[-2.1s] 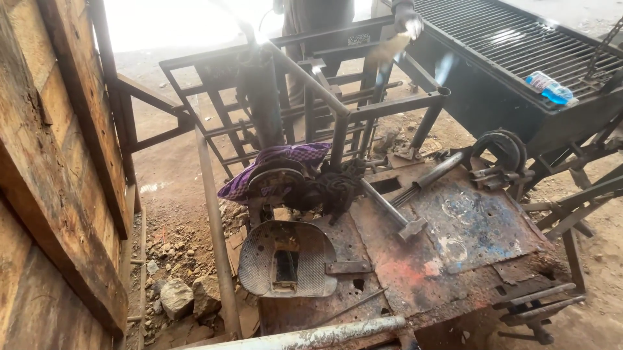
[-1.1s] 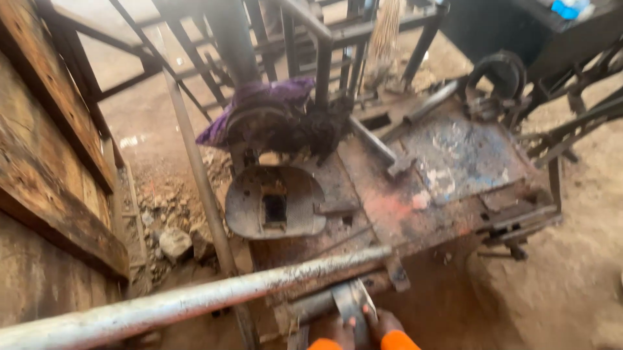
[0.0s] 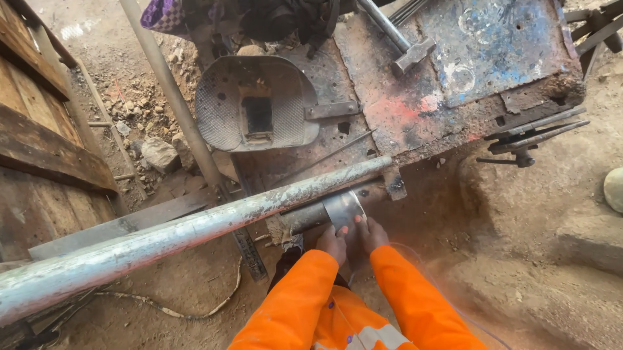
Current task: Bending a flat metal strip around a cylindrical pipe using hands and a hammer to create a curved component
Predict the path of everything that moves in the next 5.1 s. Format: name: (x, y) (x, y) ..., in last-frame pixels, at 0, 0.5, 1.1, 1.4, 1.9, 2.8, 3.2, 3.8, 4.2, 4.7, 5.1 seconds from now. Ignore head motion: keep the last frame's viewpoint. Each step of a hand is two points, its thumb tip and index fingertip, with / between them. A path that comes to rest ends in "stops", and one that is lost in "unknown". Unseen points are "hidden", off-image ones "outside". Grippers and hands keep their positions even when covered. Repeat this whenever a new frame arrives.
left hand: (344, 225)/(335, 228) (344, 228)/(338, 238) (342, 222)/(333, 224) (346, 228)/(338, 235) (347, 231)/(341, 235) (352, 235)/(342, 242) (346, 228)/(333, 231) (349, 233)/(342, 240) (350, 229)/(344, 239) (349, 229)/(344, 241) (352, 233)/(347, 244)
right hand: (356, 216)/(359, 225) (362, 225)/(367, 232) (357, 215)/(358, 225) (361, 224)/(367, 230) (360, 224)/(367, 229) (362, 226)/(369, 232) (357, 217)/(363, 225) (363, 225)/(366, 231) (360, 220)/(364, 228) (362, 218)/(363, 226) (364, 226)/(368, 235)

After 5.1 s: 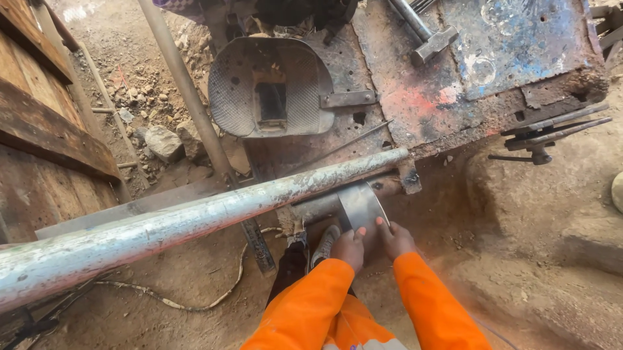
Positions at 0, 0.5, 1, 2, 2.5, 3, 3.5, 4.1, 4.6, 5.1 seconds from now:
left hand: (364, 226)/(358, 237) (366, 226)/(354, 233) (362, 222)/(351, 230) (362, 221)/(346, 225) (362, 224)/(349, 229) (365, 227)/(352, 231) (361, 223)/(352, 228) (362, 212)/(350, 220) (362, 214)/(352, 221) (370, 227)/(352, 228)
right hand: (377, 218)/(380, 228) (377, 219)/(379, 228) (374, 216)/(374, 223) (369, 213)/(370, 219) (369, 212)/(368, 216) (370, 215)/(373, 220) (370, 211)/(372, 218) (367, 202)/(371, 209) (369, 202)/(370, 214) (372, 215)/(378, 218)

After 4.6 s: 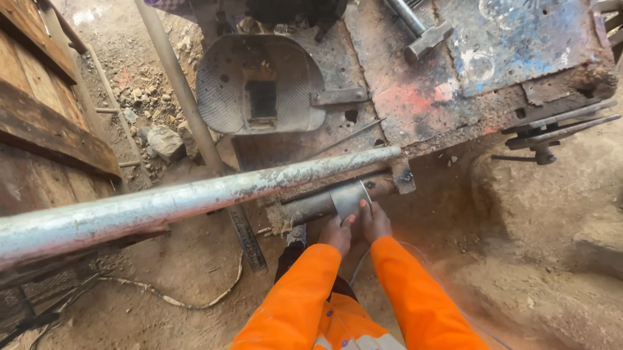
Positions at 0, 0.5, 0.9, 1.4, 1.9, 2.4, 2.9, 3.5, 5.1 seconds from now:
curved flat metal strip: (349, 201) (354, 204) (349, 199) (351, 199) (351, 199) (349, 196) (349, 198) (351, 200) (348, 216)
left hand: (353, 213)/(344, 219) (360, 226)/(343, 227) (350, 212)/(337, 214) (351, 213)/(340, 217) (346, 210)/(339, 213) (346, 207)/(340, 214) (349, 211)/(339, 218) (348, 213)/(339, 219) (327, 195)/(318, 202)
right hand: (362, 201)/(364, 213) (365, 214)/(372, 217) (359, 200)/(365, 209) (363, 203)/(369, 215) (359, 200)/(367, 207) (348, 205)/(364, 207) (351, 204)/(367, 203) (357, 203)/(366, 210) (358, 243)/(361, 243)

